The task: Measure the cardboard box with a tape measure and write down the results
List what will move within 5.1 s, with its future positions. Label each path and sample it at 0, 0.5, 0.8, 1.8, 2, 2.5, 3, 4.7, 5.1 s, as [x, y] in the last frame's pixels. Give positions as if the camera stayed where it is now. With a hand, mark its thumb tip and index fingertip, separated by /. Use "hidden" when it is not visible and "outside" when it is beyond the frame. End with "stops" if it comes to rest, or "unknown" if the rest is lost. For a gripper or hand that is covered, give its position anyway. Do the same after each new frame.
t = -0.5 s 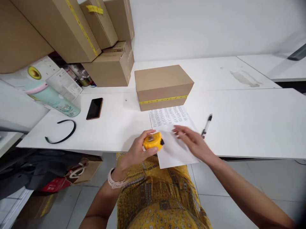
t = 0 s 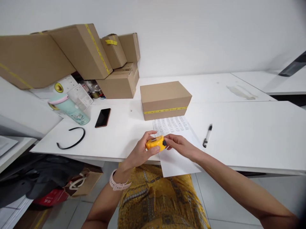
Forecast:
yellow tape measure: [156, 144] [131, 95] [119, 95] [131, 92] [132, 92] [137, 96] [175, 111] hidden [181, 109]
left hand: [159, 147]/[157, 134] [131, 90]/[134, 92] [121, 89]/[122, 90] [133, 85]/[135, 90] [133, 85]/[136, 90] [141, 95]/[144, 96] [180, 101]/[178, 109] unknown
right hand: [164, 138]/[162, 143] [196, 78]/[195, 84] [189, 86]/[189, 90] [180, 88]/[182, 92] [180, 88]/[183, 91] [186, 78]/[187, 83] [171, 74]/[167, 78] [166, 80]/[164, 85] [165, 80]/[164, 85]

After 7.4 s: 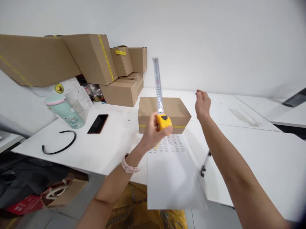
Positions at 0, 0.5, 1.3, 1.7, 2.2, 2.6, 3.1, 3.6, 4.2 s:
brown cardboard box with yellow tape: [164, 113] [163, 117] [168, 118] [168, 118] [168, 115] [167, 114] [166, 114] [166, 115] [162, 119]
yellow tape measure: [164, 123] [134, 128] [131, 121] [132, 122] [163, 157] [159, 160] [161, 160] [158, 176] [158, 189]
left hand: [172, 127]/[163, 117] [138, 128]/[133, 122] [135, 121]/[131, 114] [136, 121]/[132, 113] [167, 163]/[164, 146] [164, 164]/[162, 151] [166, 165]/[163, 152] [162, 191]/[162, 163] [161, 213]/[165, 176]
right hand: [198, 94]/[194, 92] [192, 119]/[186, 117] [188, 117]/[200, 105] [190, 106]/[196, 100] [187, 100]/[181, 100] [186, 100]/[178, 96] [182, 102]/[171, 96] [176, 103]/[179, 99] [180, 123]/[178, 118]

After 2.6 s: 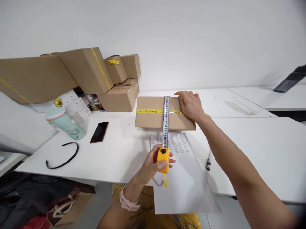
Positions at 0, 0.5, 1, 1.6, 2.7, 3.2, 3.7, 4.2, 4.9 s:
brown cardboard box with yellow tape: [165, 114] [164, 113] [164, 115] [161, 119] [163, 117] stops
yellow tape measure: [163, 159] [165, 158] [164, 175] [166, 188] [128, 163] [125, 154] stops
black and clear pen: [209, 160] [209, 160] [209, 160] [209, 160] [211, 155] [227, 163] [209, 170] [179, 147] [179, 151]
left hand: [169, 161]/[165, 150] [171, 162]/[166, 151] [170, 188]/[167, 162] [172, 212]/[172, 175] [135, 171]/[127, 150] [149, 182]/[148, 157] [155, 184]/[163, 165] [157, 184]/[165, 165] [160, 188]/[164, 165]
right hand: [181, 98]/[173, 96] [178, 101]/[167, 96] [173, 103]/[175, 98] [179, 121]/[177, 117] [208, 149]/[214, 149] [217, 154]/[213, 148] [199, 154]/[191, 160] [161, 147]/[163, 150] [161, 151]/[165, 155]

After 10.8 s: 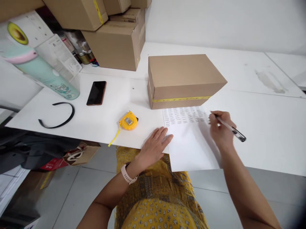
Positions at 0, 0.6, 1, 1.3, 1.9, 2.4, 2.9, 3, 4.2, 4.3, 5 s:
yellow tape measure: [129, 122] [131, 121] [172, 159] [159, 134] [130, 65] [135, 66] [133, 70] [133, 70] [219, 110] [219, 111] [155, 110]
black and clear pen: [228, 126] [264, 145] stops
left hand: [162, 151]/[171, 137] [137, 125]/[130, 115] [179, 171]/[176, 150] [163, 136]/[161, 120] [137, 52]/[137, 61] [142, 54]/[142, 63] [139, 56]/[140, 67] [140, 55]/[141, 66] [241, 98]/[213, 102] [239, 100]/[211, 103] [164, 107]/[154, 100]
right hand: [211, 116]/[211, 116] [235, 125]/[229, 118] [189, 150]/[177, 156] [219, 115]/[212, 124] [215, 62]/[216, 69] [207, 62]/[207, 72] [206, 63]/[208, 72] [206, 63]/[211, 71] [181, 56]/[181, 59] [181, 56]/[180, 60] [234, 59]/[217, 66]

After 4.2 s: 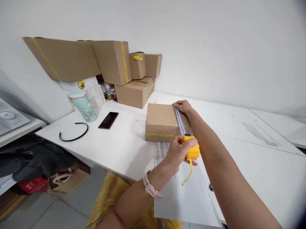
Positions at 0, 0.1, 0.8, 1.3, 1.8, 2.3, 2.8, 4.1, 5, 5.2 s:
brown cardboard box with yellow tape: [166, 122] [166, 122] [166, 122] [175, 119] [171, 116] [171, 116] [170, 116] [170, 118] [178, 124] [178, 124]
yellow tape measure: [191, 148] [192, 148] [146, 139] [143, 117] [162, 151] [161, 160] [163, 163] [159, 181] [159, 203] [152, 214]
left hand: [201, 141]/[189, 141] [201, 142]/[188, 142] [151, 138]/[147, 132] [149, 115]/[144, 113] [168, 150]/[167, 145] [165, 159]/[165, 153] [168, 167]/[167, 156] [162, 194]/[164, 167] [160, 228]/[168, 190] outside/[165, 203]
right hand: [173, 105]/[174, 107] [173, 105]/[173, 107] [206, 114]/[200, 116] [192, 103]/[193, 107] [192, 102]/[186, 101] [189, 104]/[181, 98] [189, 105]/[180, 100] [183, 107]/[182, 101] [211, 136]/[199, 126] [246, 157]/[221, 147]

